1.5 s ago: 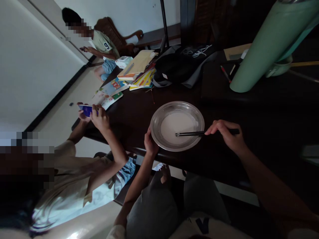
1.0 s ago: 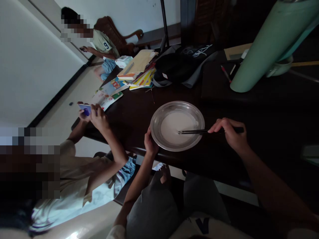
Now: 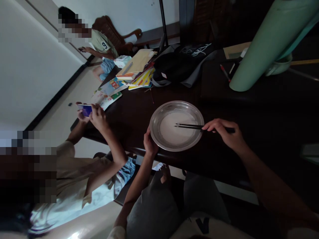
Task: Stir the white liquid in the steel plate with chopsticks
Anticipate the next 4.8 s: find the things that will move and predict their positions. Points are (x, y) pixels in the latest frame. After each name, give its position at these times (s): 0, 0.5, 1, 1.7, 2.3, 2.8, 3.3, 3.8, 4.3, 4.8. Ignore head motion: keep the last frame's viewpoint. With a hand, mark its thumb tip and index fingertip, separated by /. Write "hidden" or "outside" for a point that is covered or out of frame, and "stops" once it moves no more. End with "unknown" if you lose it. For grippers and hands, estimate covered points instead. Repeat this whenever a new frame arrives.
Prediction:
pair of black chopsticks: (205, 127) (202, 127) (198, 127) (211, 118) (211, 123) (212, 120) (212, 119) (211, 123) (212, 124) (215, 123)
right hand: (212, 121)/(208, 133) (201, 132)/(207, 127) (206, 124)/(203, 128) (223, 111)/(219, 112) (228, 111)/(222, 112) (229, 110)/(224, 112) (229, 108)/(223, 107) (232, 110)/(224, 112) (224, 113)/(227, 104) (232, 110)/(223, 114)

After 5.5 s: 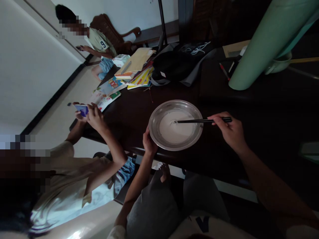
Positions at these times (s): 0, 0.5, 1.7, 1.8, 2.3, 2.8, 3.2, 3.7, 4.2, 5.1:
pair of black chopsticks: (204, 121) (213, 120) (202, 124) (209, 121) (211, 123) (208, 128) (208, 129) (200, 129) (203, 124) (213, 123)
right hand: (215, 115)/(209, 120) (225, 111)/(215, 120) (211, 119)/(205, 125) (219, 115)/(212, 122) (222, 113)/(213, 124) (219, 115)/(210, 127) (218, 115)/(210, 127) (210, 120)/(205, 128) (212, 118)/(207, 125) (223, 111)/(215, 124)

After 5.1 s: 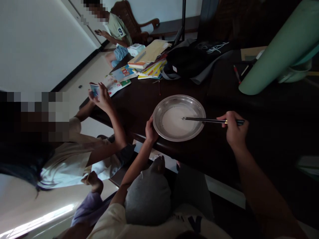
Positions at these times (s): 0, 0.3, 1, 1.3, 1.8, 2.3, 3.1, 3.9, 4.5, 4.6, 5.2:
pair of black chopsticks: (213, 121) (202, 120) (201, 125) (211, 124) (200, 125) (205, 120) (207, 120) (210, 120) (202, 123) (204, 120) (207, 123)
right hand: (225, 110)/(215, 122) (210, 116)/(206, 123) (211, 115)/(206, 125) (224, 111)/(214, 124) (212, 115)/(207, 125) (215, 114)/(208, 122) (217, 112)/(211, 121) (221, 111)/(213, 121) (213, 114)/(208, 124) (212, 114)/(208, 122) (218, 112)/(210, 123)

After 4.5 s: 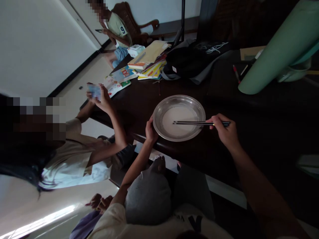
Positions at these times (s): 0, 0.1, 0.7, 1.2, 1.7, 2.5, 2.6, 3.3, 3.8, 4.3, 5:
pair of black chopsticks: (202, 123) (203, 120) (207, 123) (200, 121) (210, 120) (213, 122) (208, 124) (212, 122) (202, 124) (203, 121) (201, 121)
right hand: (212, 114)/(207, 124) (212, 114)/(208, 122) (217, 112)/(210, 123) (210, 115)/(206, 123) (219, 111)/(213, 122) (223, 110)/(214, 121) (219, 111)/(211, 123) (222, 111)/(213, 122) (211, 116)/(206, 124) stops

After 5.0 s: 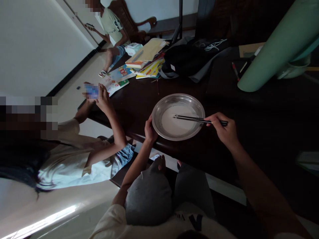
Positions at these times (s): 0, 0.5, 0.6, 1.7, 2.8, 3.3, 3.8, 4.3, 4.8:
pair of black chopsticks: (201, 119) (210, 121) (202, 123) (200, 123) (199, 123) (204, 118) (206, 122) (199, 121) (209, 121)
right hand: (211, 114)/(206, 122) (221, 110)/(211, 121) (213, 113)/(206, 123) (211, 115)/(204, 123) (209, 115)/(205, 123) (212, 113)/(207, 120) (217, 111)/(209, 122) (208, 116)/(204, 122) (219, 110)/(210, 120)

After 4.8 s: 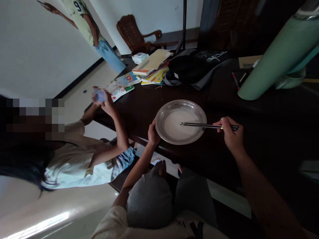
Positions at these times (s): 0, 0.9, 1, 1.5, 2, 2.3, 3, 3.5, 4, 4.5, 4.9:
pair of black chopsticks: (209, 126) (201, 127) (205, 124) (206, 128) (201, 126) (202, 128) (201, 128) (204, 125) (208, 127) (198, 128) (199, 126)
right hand: (219, 116)/(211, 126) (210, 121)/(206, 128) (213, 119)/(208, 126) (215, 118)/(208, 128) (209, 121)/(206, 127) (212, 120)/(207, 128) (211, 120)/(207, 129) (211, 121)/(207, 127) (217, 119)/(209, 129) (207, 124)/(203, 130) (208, 122)/(204, 128)

